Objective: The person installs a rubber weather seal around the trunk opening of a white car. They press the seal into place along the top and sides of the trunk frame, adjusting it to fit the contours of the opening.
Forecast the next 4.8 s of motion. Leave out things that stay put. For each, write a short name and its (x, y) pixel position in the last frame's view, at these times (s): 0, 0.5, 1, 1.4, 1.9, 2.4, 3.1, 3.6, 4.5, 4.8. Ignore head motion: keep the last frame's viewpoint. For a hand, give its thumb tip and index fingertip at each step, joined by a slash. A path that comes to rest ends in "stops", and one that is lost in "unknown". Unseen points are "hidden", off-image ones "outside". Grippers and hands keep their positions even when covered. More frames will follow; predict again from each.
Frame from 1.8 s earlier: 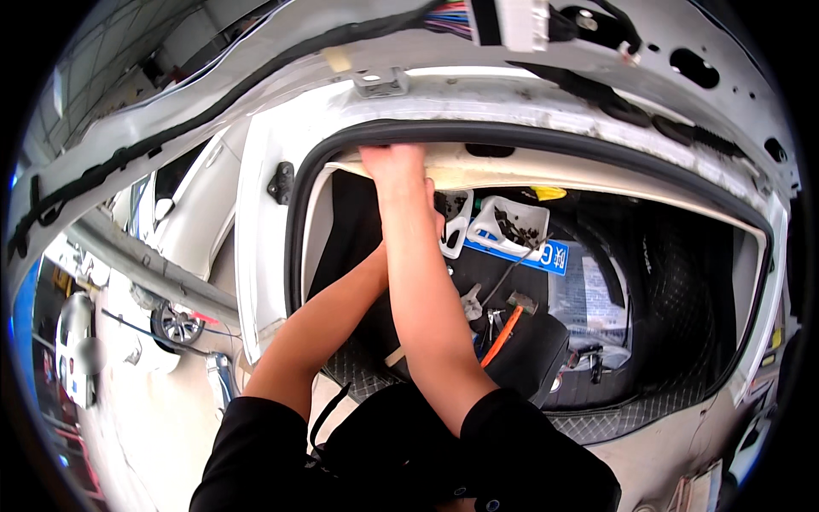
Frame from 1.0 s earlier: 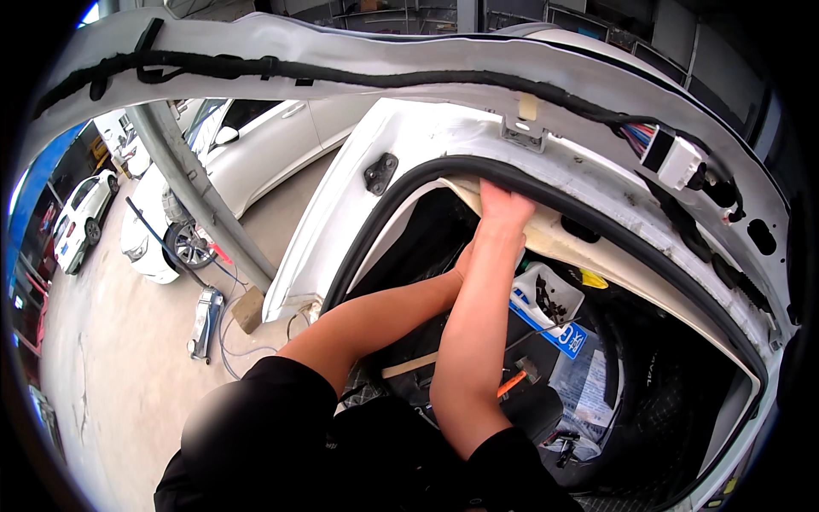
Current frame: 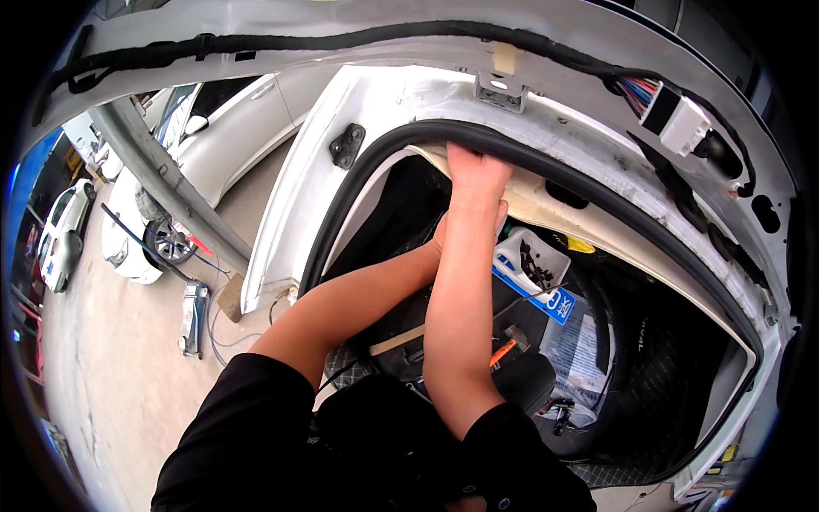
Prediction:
ratchet wrench with green and black handle: hidden hidden hidden hidden hidden (430, 364) (485, 341) (565, 219) (543, 194) (547, 189)
left hand: (493, 221)/(490, 217) (493, 213)/(490, 214) (493, 207)/(489, 209) (486, 219)/(489, 200) (482, 218)/(498, 188) (468, 213)/(485, 187) (507, 206)/(509, 197) (511, 221)/(528, 201) (524, 201)/(527, 177) (536, 167)/(530, 141)
right hand: (512, 123)/(498, 102) (513, 122)/(498, 100) (516, 121)/(501, 99) (508, 159)/(495, 142) (461, 340)/(460, 342) (429, 363)/(430, 369) (499, 339)/(480, 340) (576, 247)/(577, 235) (551, 207)/(556, 192) (549, 202)/(557, 190)

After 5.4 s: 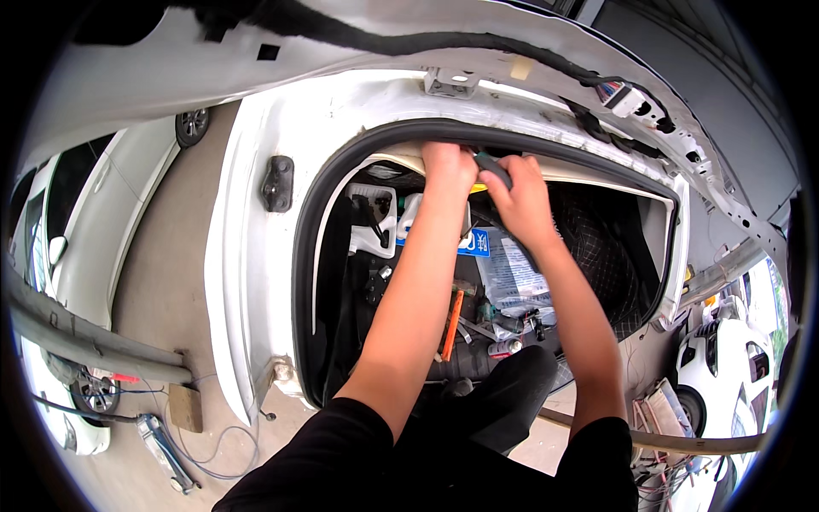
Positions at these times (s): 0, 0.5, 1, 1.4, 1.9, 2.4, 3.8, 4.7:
right hand: (485, 177)/(498, 169) (473, 179)/(493, 178) (479, 171)/(492, 168) (483, 179)/(497, 167) (477, 183)/(494, 166) (503, 172)/(520, 164) (509, 169)/(521, 167) (486, 184)/(503, 177)

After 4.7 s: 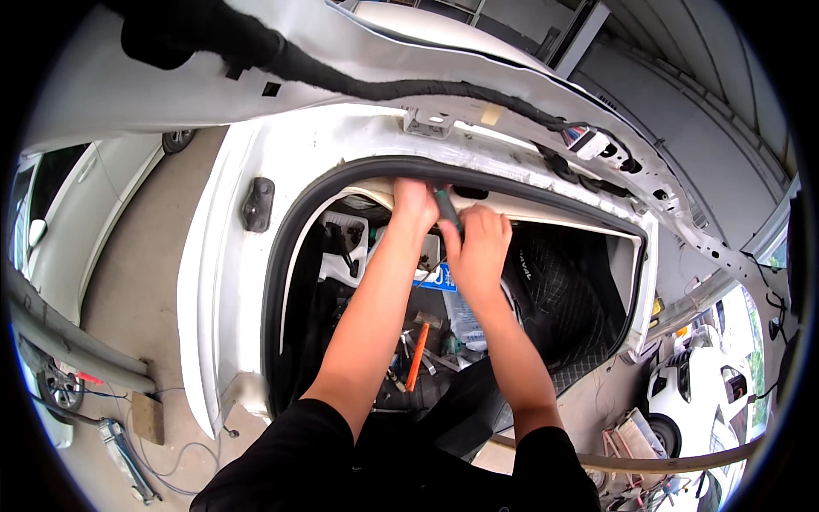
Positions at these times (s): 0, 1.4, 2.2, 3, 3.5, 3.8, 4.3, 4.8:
ratchet wrench with green and black handle: (443, 201) (466, 190) (462, 197) (463, 188) (461, 191) (468, 188) (457, 187) (443, 200)
left hand: (414, 151)/(428, 148) (417, 147)/(427, 144) (414, 148)/(423, 144) (422, 150)/(427, 144) (422, 152)/(428, 147) (422, 148)/(431, 144) (404, 146)/(417, 140) (398, 144)/(412, 140)
right hand: (455, 220)/(471, 214) (481, 197)/(496, 196) (463, 215)/(478, 209) (480, 200)/(493, 195) (472, 209)/(485, 205) (484, 194)/(497, 190) (478, 197)/(490, 197) (451, 216)/(475, 208)

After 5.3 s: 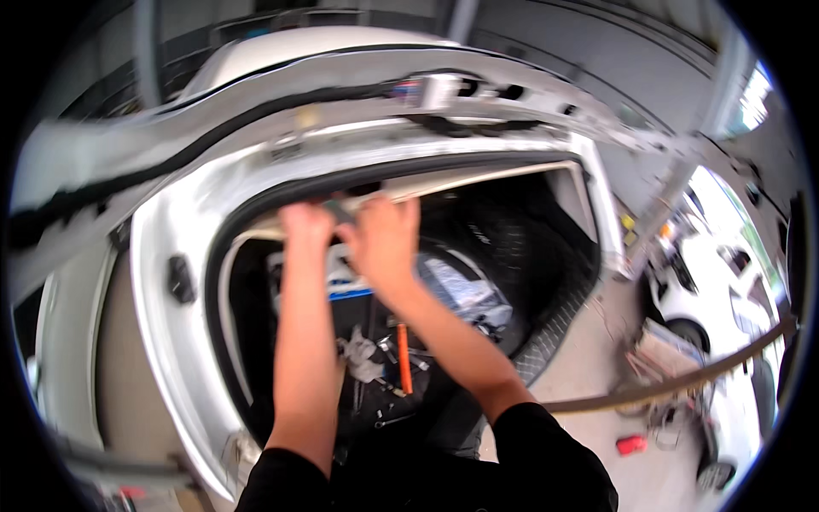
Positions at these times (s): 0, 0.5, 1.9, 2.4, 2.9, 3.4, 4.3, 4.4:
ratchet wrench with green and black handle: (337, 210) (370, 193) hidden hidden (363, 199) (346, 215) (346, 212) (357, 204)
left hand: (287, 176)/(300, 164) (306, 174)/(315, 167) (273, 165)/(287, 158) (265, 172)/(279, 164) (298, 170)/(314, 160) (311, 171)/(319, 166) stops
right hand: (353, 225)/(371, 211) (376, 206)/(394, 195) (354, 195)/(373, 196) (348, 196)/(365, 191) (373, 213)/(390, 202) (362, 230)/(375, 216) (355, 233)/(368, 220) (364, 222)/(377, 210)

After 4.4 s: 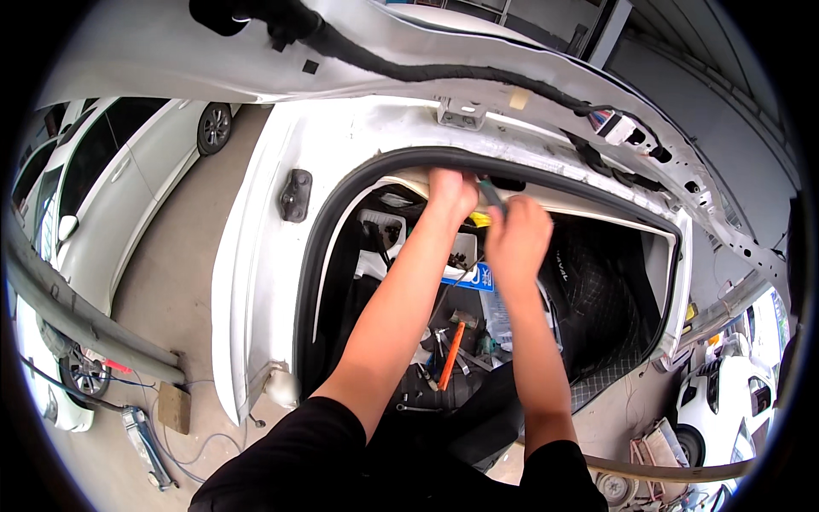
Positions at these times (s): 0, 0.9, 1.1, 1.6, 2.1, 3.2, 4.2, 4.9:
ratchet wrench with green and black handle: (489, 192) (501, 190) (502, 186) (488, 193) (481, 195) (502, 182) (506, 187) (505, 193)
right hand: (492, 211)/(507, 205) (501, 206)/(519, 202) (506, 198)/(521, 199) (496, 209)/(514, 207) (487, 219)/(506, 213) (520, 195)/(530, 191) (517, 200)/(527, 202) (507, 204)/(520, 196)

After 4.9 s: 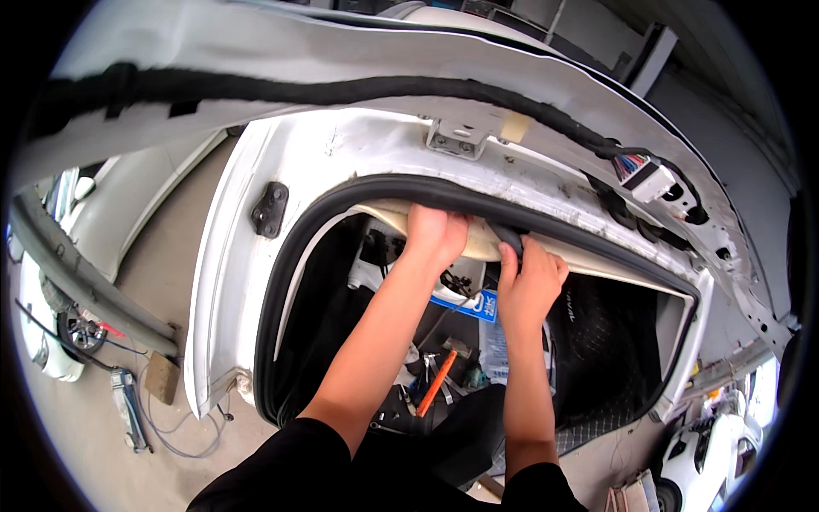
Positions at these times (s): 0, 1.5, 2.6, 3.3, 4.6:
ratchet wrench with green and black handle: (504, 236) (508, 224) (537, 253) (552, 262) (538, 265)
left hand: (439, 174)/(451, 169) (458, 163)/(471, 158) (507, 173)/(514, 165) (539, 222)/(549, 230) (522, 218)/(534, 222)
right hand: (504, 248)/(522, 240) (525, 241)/(543, 246) (534, 255)/(552, 246) (542, 269)/(553, 261) (532, 268)/(544, 259)

